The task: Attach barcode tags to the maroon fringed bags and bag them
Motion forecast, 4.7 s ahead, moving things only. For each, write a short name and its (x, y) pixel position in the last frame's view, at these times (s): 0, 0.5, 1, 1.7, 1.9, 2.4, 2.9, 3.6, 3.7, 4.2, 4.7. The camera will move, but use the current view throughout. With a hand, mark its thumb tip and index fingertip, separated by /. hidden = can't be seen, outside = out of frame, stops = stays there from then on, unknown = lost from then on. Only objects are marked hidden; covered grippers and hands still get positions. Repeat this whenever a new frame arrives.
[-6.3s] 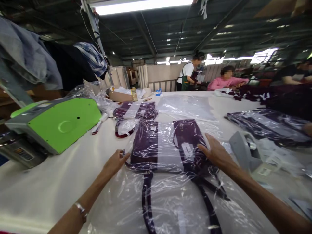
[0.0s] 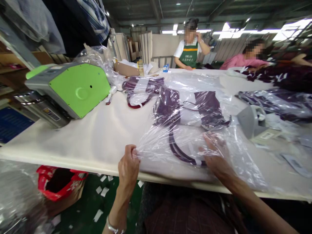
maroon handbag in clear plastic bag: (190, 126) (196, 128) (199, 127) (199, 123) (196, 127) (193, 127) (191, 128) (187, 125) (188, 126) (190, 127) (191, 127)
left hand: (134, 151)/(136, 149) (142, 157)/(138, 151) (126, 152)/(123, 149) (176, 129)/(173, 130) (180, 116)/(178, 110) (180, 122)/(177, 124) (181, 123)/(179, 124) (180, 122)/(178, 124) (181, 122)/(178, 124) stops
right hand: (202, 148)/(205, 135) (252, 189)/(240, 180) (247, 159)/(235, 143) (175, 150)/(174, 122) (185, 127)/(185, 120) (188, 121)/(186, 125) (195, 122)/(195, 123) (272, 120)/(269, 126) (272, 119)/(271, 124) (276, 143)/(276, 149) (187, 124)/(191, 126)

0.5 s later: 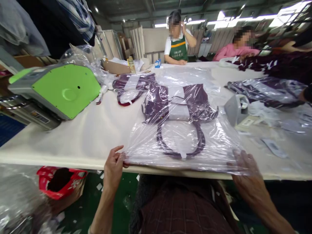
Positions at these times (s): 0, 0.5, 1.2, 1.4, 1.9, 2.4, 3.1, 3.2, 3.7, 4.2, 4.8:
left hand: (126, 150)/(123, 146) (110, 147)/(110, 144) (153, 121)/(153, 122) (162, 109)/(161, 104) (166, 116)/(164, 117) (168, 116)/(166, 117) (168, 115)/(166, 117) (168, 115)/(166, 117) (169, 115)/(167, 117) (170, 115)/(168, 117) (168, 117)/(166, 113)
right hand: (230, 171)/(221, 164) (218, 143)/(210, 130) (150, 140)/(154, 115) (168, 119)/(169, 112) (173, 113)/(172, 118) (180, 114)/(180, 115) (251, 107)/(249, 112) (251, 106)/(251, 111) (254, 128)/(254, 134) (173, 116)/(176, 118) (181, 115)/(188, 116)

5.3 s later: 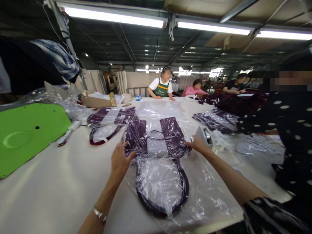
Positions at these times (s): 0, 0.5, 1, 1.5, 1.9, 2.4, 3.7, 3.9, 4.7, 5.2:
maroon handbag in clear plastic bag: (157, 156) (152, 156) (155, 157) (152, 155) (152, 150) (153, 149) (149, 150) (147, 150) (148, 153) (149, 153)
left hand: (133, 151)/(127, 144) (124, 147)/(123, 137) (166, 225)/(165, 215) (144, 216)/(145, 220) (133, 195)/(133, 181) (146, 147)/(144, 151) (142, 148)/(142, 150) stops
right hand: (185, 143)/(190, 139) (179, 152)/(181, 152) (188, 193)/(187, 184) (167, 183)/(168, 186) (155, 154)/(158, 159) (154, 154)/(158, 159) (226, 145)/(227, 144) (217, 140)/(218, 145) (214, 160)/(220, 166) (142, 155)/(145, 154)

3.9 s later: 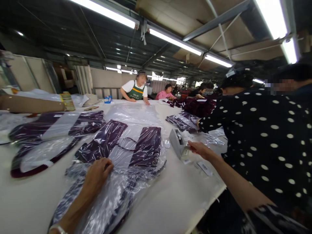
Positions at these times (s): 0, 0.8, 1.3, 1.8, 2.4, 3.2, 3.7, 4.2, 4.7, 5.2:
maroon handbag in clear plastic bag: (119, 166) (121, 169) (122, 169) (124, 169) (120, 166) (122, 169) (125, 168) (123, 169) (116, 174) (116, 174)
white barcode tag: hidden hidden hidden hidden hidden hidden hidden (106, 168) (101, 163) outside
left hand: (112, 165)/(112, 167) (112, 166)/(112, 168) (110, 167)/(111, 168) (112, 167)/(111, 168) (113, 165)/(111, 168) (111, 166)/(110, 167) (111, 167)/(110, 167) (109, 169)/(108, 168) (94, 171)/(100, 157) outside
right hand: (188, 141)/(189, 146) (187, 162)/(192, 167) (112, 175)/(116, 173) (130, 153)/(131, 147) unknown

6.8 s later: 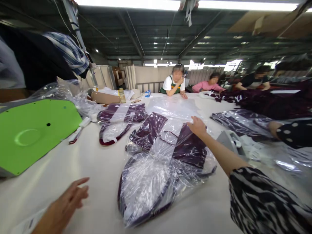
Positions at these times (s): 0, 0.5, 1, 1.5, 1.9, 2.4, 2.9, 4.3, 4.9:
maroon handbag in clear plastic bag: (163, 158) (151, 159) (148, 164) (153, 168) (154, 169) (151, 167) (150, 180) (148, 178) (147, 175)
right hand: (187, 122)/(189, 118) (200, 139)/(204, 144) (213, 194)/(208, 177) (210, 211)/(204, 198) (208, 194)/(205, 194) (201, 188)/(197, 173) (206, 193)/(198, 177) (200, 189)/(201, 191) (254, 147)/(253, 149)

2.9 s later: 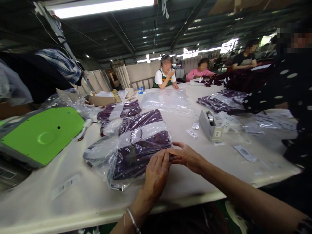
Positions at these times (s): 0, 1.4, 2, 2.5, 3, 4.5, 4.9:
left hand: (166, 162)/(170, 151) (158, 153)/(164, 146) (164, 155)/(170, 149) (165, 154)/(171, 150) (165, 155)/(171, 151) (169, 156)/(171, 153) (169, 156)/(172, 152)
right hand: (168, 148)/(170, 144) (166, 148)/(167, 149) (215, 117)/(216, 119) (213, 121)/(215, 123) (220, 127)/(225, 129) (171, 150)/(176, 153) (171, 152)/(176, 154)

